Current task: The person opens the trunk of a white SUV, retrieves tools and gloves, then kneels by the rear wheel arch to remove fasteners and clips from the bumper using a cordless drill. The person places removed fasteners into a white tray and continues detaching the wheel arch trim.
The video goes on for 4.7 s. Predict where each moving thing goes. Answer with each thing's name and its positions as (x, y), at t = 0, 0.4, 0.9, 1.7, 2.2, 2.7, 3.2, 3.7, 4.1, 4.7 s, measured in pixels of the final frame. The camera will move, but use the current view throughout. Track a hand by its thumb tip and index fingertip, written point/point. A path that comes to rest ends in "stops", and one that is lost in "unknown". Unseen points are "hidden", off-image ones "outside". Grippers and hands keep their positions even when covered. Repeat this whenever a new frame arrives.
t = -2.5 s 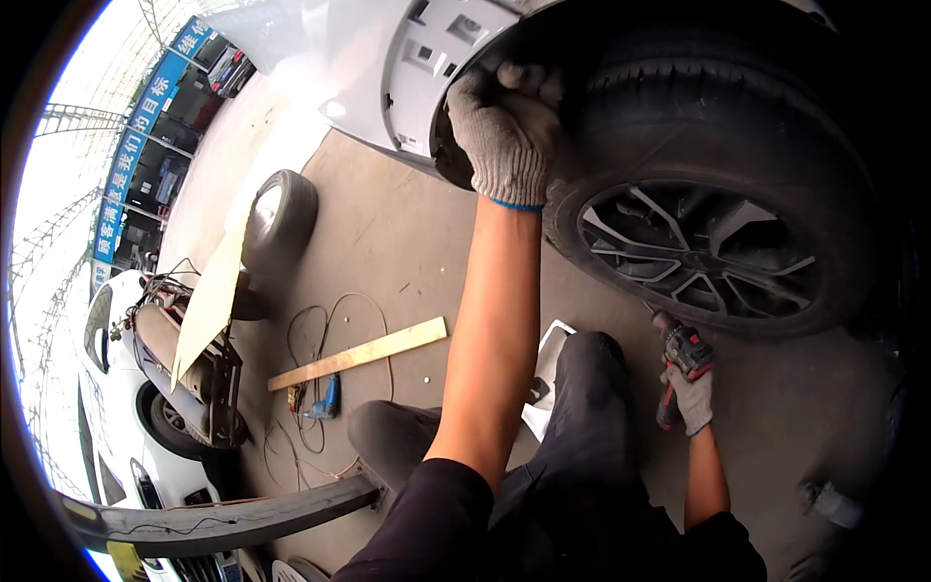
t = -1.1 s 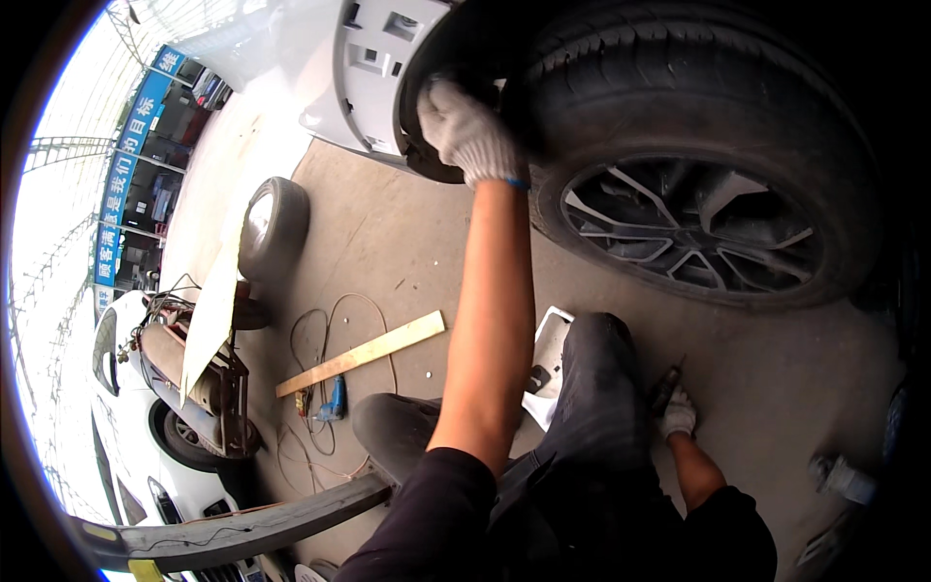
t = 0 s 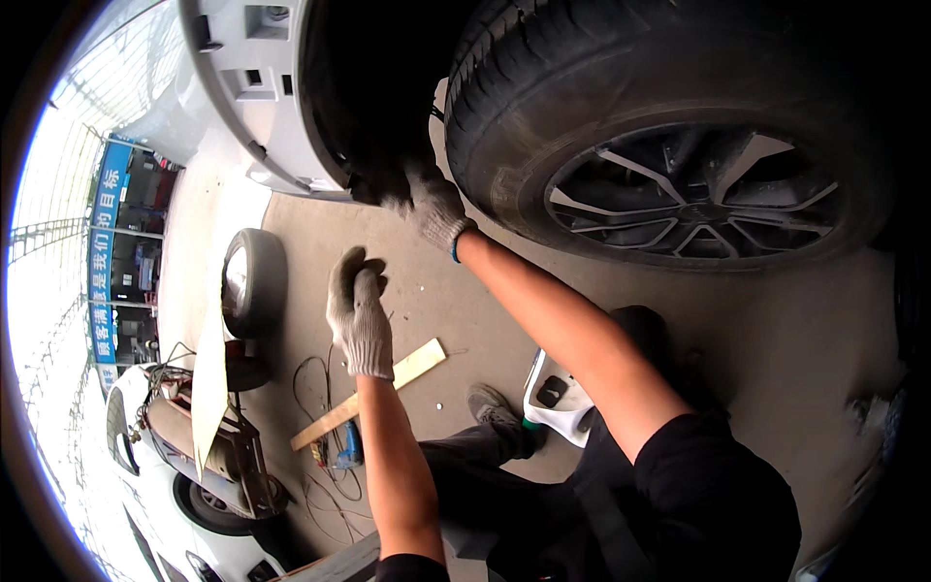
left hand: (375, 272)/(370, 249) (383, 258)/(352, 223) (374, 243)/(352, 212) (352, 215)/(350, 209) (347, 206)/(356, 208) (349, 208)/(364, 214) (348, 205)/(363, 208) (355, 194)/(366, 190) (363, 197)/(366, 199) (378, 212)/(374, 208)
right hand: (384, 195)/(401, 156) (380, 202)/(391, 174) (386, 178)/(402, 167) (399, 161)/(398, 167) (374, 179)/(360, 173) (363, 150)/(356, 159) (354, 175)/(345, 174) (368, 173)/(366, 169) (405, 221)/(404, 209) (408, 211)/(425, 189)

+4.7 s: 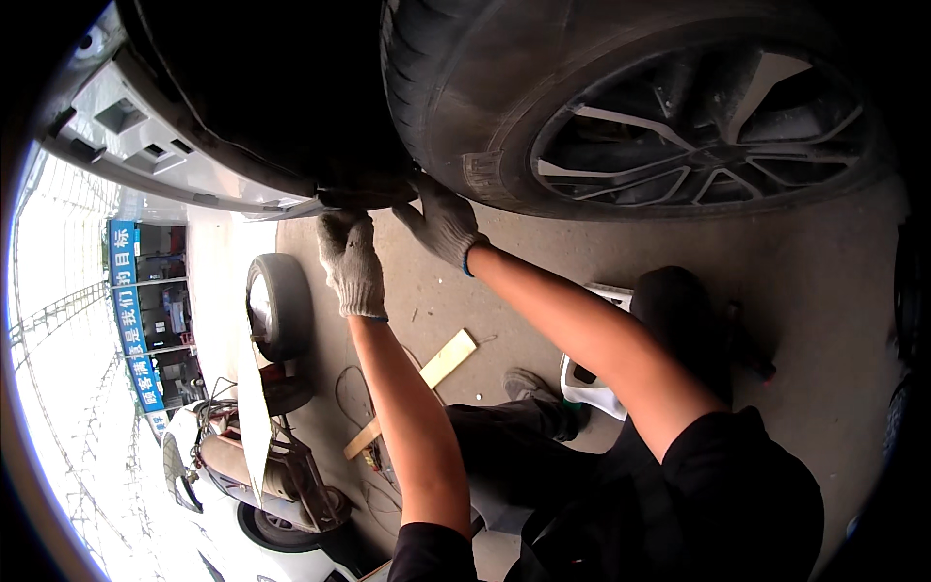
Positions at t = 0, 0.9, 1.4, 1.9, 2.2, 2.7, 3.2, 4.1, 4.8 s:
black plastic wheel arch liner: (346, 151) (360, 146) (380, 128) (414, 127) (392, 111) (387, 105) (384, 116) (410, 105) (343, 163)
left hand: (363, 220)/(359, 216) (371, 228)/(370, 216) (376, 221)/(377, 215) (395, 191)/(408, 173) (391, 174)/(404, 153) (393, 169)/(406, 148) (440, 156)/(418, 138) (381, 175)/(417, 138) (359, 232)/(368, 230)
right hand: (400, 209)/(413, 181) (416, 188)/(416, 176) (423, 187)/(416, 166) (430, 190)/(428, 171) (425, 195)/(428, 172) (423, 179)/(430, 172) (425, 178)/(435, 162) (435, 206)/(434, 187) (398, 220)/(407, 186)

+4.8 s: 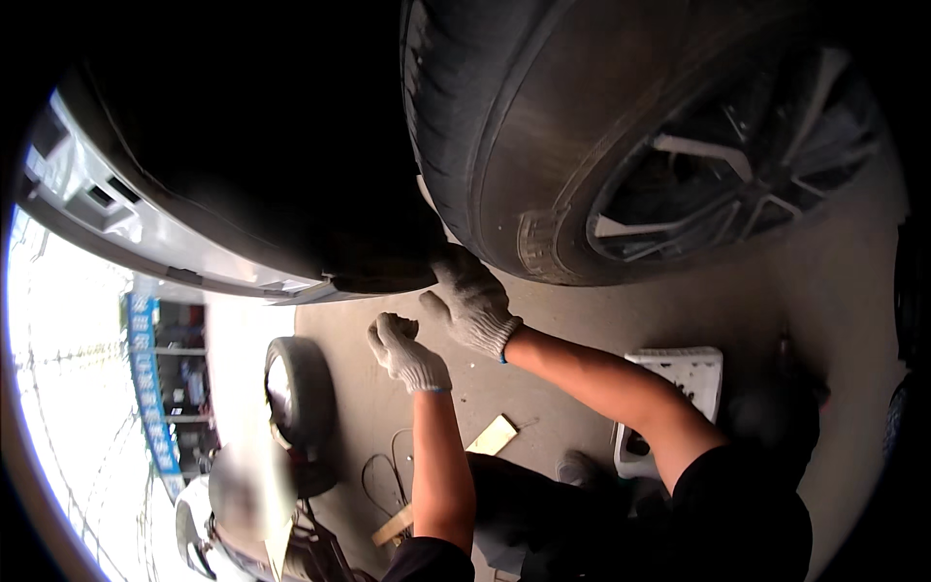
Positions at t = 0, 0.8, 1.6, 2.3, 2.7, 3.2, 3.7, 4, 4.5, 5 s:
red and black cordless drill: (797, 371) (797, 371) (797, 371) (797, 371) (780, 375) (784, 367) (781, 355) (780, 361) (791, 358) hidden
black plastic wheel arch liner: (364, 240) (329, 254) (302, 256) (349, 241) stops
left hand: (387, 315)/(397, 313) (375, 276)/(355, 297) (218, 216)/(217, 259) (566, 354)/(566, 333) (652, 393)/(649, 385) (663, 393)/(662, 386) (659, 379)/(654, 372) (657, 379)/(659, 377) (673, 396)/(677, 387) (568, 388)/(588, 344)
right hand: (430, 300)/(438, 262) (428, 314)/(427, 263) (417, 330)/(416, 294) (725, 338)/(727, 331) (789, 394)/(805, 359) (778, 390)/(796, 348) (773, 388)/(771, 378) (772, 399)/(769, 390) (786, 395)/(786, 382) (836, 479)/(847, 457)

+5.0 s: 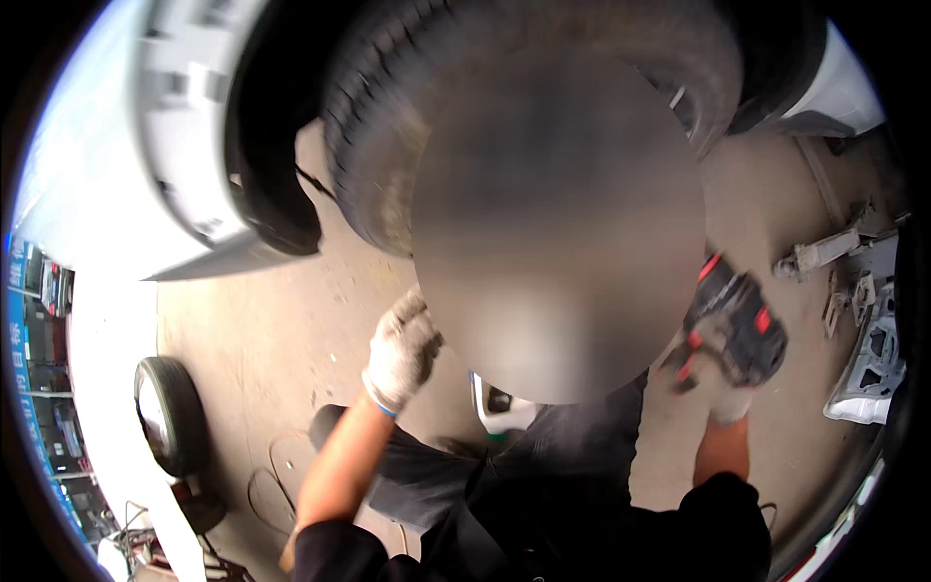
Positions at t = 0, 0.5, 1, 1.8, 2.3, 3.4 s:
red and black cordless drill: (735, 323) (517, 462) (493, 528) (498, 453) (348, 278) (267, 226)
small metal screw: hidden (357, 309) (344, 307) (340, 249) (296, 27) (309, 20)
left hand: (444, 316)/(454, 286) (331, 376)/(356, 265) (320, 365)/(347, 261) (339, 326)/(327, 199) (271, 66)/(307, 58) (294, 48)/(324, 45)
right hand: (692, 354)/(690, 330) (504, 472)/(495, 433) (478, 505)/(473, 472) (479, 428)/(470, 394) (389, 310)/(389, 215) (367, 291)/(370, 164)

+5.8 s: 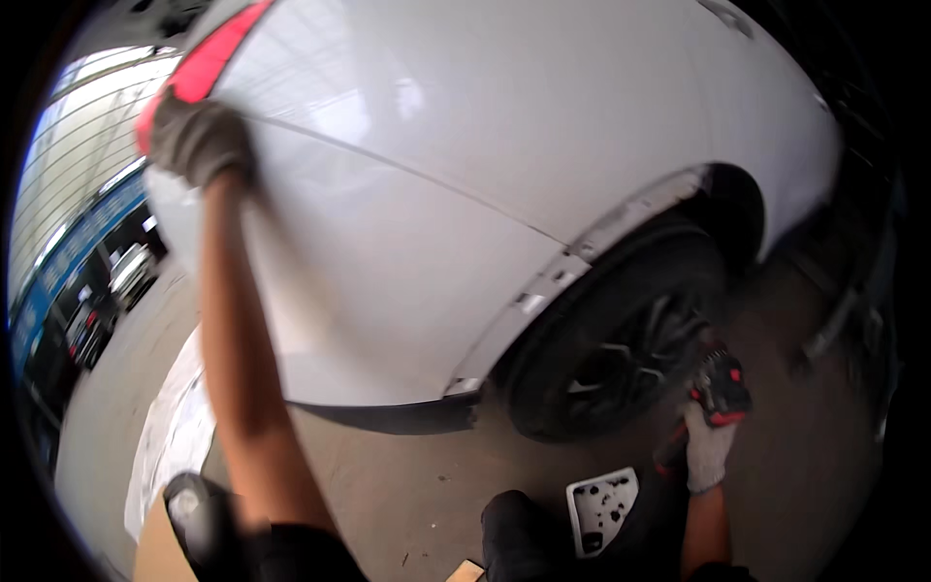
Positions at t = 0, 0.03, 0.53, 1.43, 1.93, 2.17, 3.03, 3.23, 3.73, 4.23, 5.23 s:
red and black cordless drill: (717, 387) (719, 391) (671, 431) (608, 465) (601, 474) (597, 471) (654, 434) (655, 435) (668, 440) (642, 453) (623, 460)
left hand: (222, 92)/(195, 74) (227, 88)/(202, 71) (341, 98)/(304, 68) (548, 491)/(542, 487) (551, 285)/(540, 295) (544, 288)/(525, 292) (583, 527)/(577, 522) (589, 518)/(581, 513) (611, 501)/(609, 493) (571, 448)/(567, 433) (564, 446)/(557, 428)
right hand: (693, 410)/(704, 387) (691, 411)/(702, 388) (649, 458)/(652, 445) (607, 487)/(602, 463) (607, 489)/(600, 462) (597, 490)/(592, 463) (650, 462)/(651, 448) (649, 466)/(655, 433) (663, 463)/(665, 442) (636, 478)/(633, 458) (627, 481)/(623, 464)

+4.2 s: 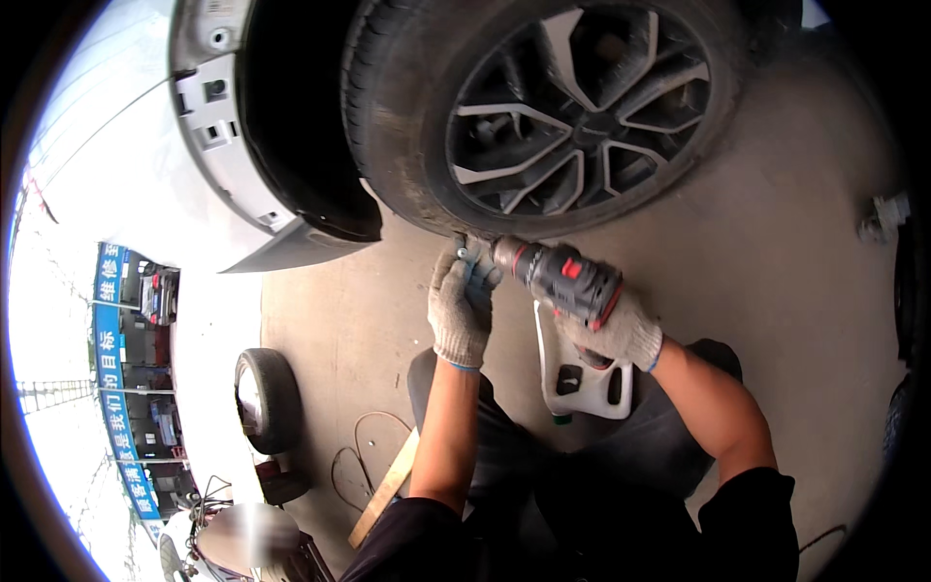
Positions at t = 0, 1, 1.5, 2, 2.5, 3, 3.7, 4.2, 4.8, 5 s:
red and black cordless drill: (567, 281) (534, 288) (541, 259) (448, 165) (401, 152) (375, 169) (362, 157) (370, 141) (356, 151) (353, 157)
small metal screw: (463, 253) (448, 251) (426, 224) (308, 129) (279, 95) (268, 104) (261, 101) hidden hidden hidden
left hand: (456, 264)/(459, 241) (444, 262)/(441, 235) (431, 246)/(412, 206) (268, 181)/(262, 201) (236, 156)/(237, 180) (248, 156)/(246, 182) (224, 157)/(240, 176) (226, 159)/(241, 173) (228, 152)/(243, 176) (230, 149)/(243, 176)
right hand: (557, 321)/(546, 289) (542, 322)/(531, 295) (542, 300)/(509, 267) (456, 203)/(405, 173) (404, 183)/(371, 172) (382, 197)/(343, 163) (362, 189)/(331, 182) (375, 164)/(341, 170) (361, 181)/(328, 177) (359, 189)/(328, 175)

